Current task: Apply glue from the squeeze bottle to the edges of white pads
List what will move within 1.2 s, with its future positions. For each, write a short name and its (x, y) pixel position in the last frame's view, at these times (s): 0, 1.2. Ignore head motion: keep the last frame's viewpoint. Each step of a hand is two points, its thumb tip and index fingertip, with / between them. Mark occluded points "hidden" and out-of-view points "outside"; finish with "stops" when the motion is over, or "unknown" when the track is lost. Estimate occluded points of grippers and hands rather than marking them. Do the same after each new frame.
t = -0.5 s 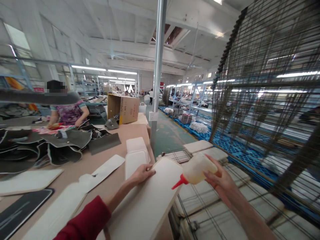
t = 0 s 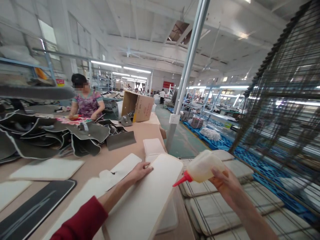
white rounded rectangular pad: (145, 199) (139, 196)
glue squeeze bottle with red nozzle: (203, 167) (207, 185)
left hand: (155, 168)/(155, 169) (147, 162)/(150, 163)
right hand: (214, 167)/(208, 154) (214, 188)/(213, 172)

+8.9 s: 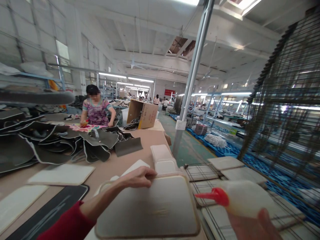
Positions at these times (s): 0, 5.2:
white rounded rectangular pad: (149, 207) (165, 189)
glue squeeze bottle with red nozzle: (242, 199) (206, 199)
left hand: (147, 186)/(151, 186) (153, 196)/(157, 183)
right hand: (264, 201)/(247, 188) (221, 204)/(210, 197)

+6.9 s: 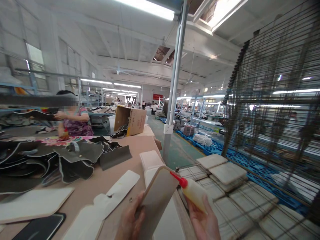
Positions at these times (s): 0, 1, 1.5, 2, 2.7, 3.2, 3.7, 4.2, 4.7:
white rounded rectangular pad: (157, 200) (147, 205) (154, 211) (147, 205) (149, 203) (148, 203) (151, 202) (157, 205) (142, 197)
glue squeeze bottle with red nozzle: (195, 194) (197, 202) (194, 189) (182, 219) (185, 215) (180, 212) (184, 209) (184, 195) (219, 213)
left hand: (143, 211)/(145, 193) (141, 197)/(143, 184) (145, 193)/(146, 181) (140, 187)/(141, 176) (141, 186)/(142, 176) (142, 185)/(142, 175) (141, 183)/(141, 175) (148, 186)/(149, 177) (135, 180)/(133, 173)
right hand: (206, 193)/(197, 193) (207, 203)/(198, 196) (201, 190)/(199, 184) (191, 213)/(188, 208) (191, 211)/(188, 208) (190, 202)/(186, 198) (193, 206)/(188, 202) (191, 199)/(191, 187) (229, 211)/(221, 207)

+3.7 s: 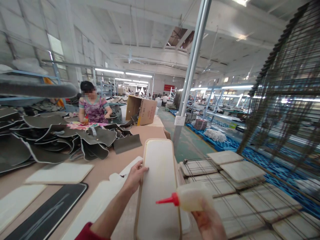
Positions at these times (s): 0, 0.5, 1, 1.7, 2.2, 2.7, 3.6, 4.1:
white rounded rectangular pad: (159, 187) (165, 190) (151, 180) (145, 181) (133, 211) (133, 225) (131, 232) (131, 232)
glue squeeze bottle with red nozzle: (192, 197) (193, 185) (229, 207) (213, 208) (206, 206) (199, 203) (183, 207) (154, 208)
left hand: (150, 169)/(150, 161) (157, 172)/(158, 164) (144, 165)/(143, 159) (133, 171)/(131, 167) (122, 204)/(122, 196) (119, 213)/(120, 206) (96, 214)/(98, 204) outside
right hand: (201, 196)/(196, 192) (201, 190)/(200, 178) (241, 207)/(231, 201) (222, 210)/(210, 205) unknown

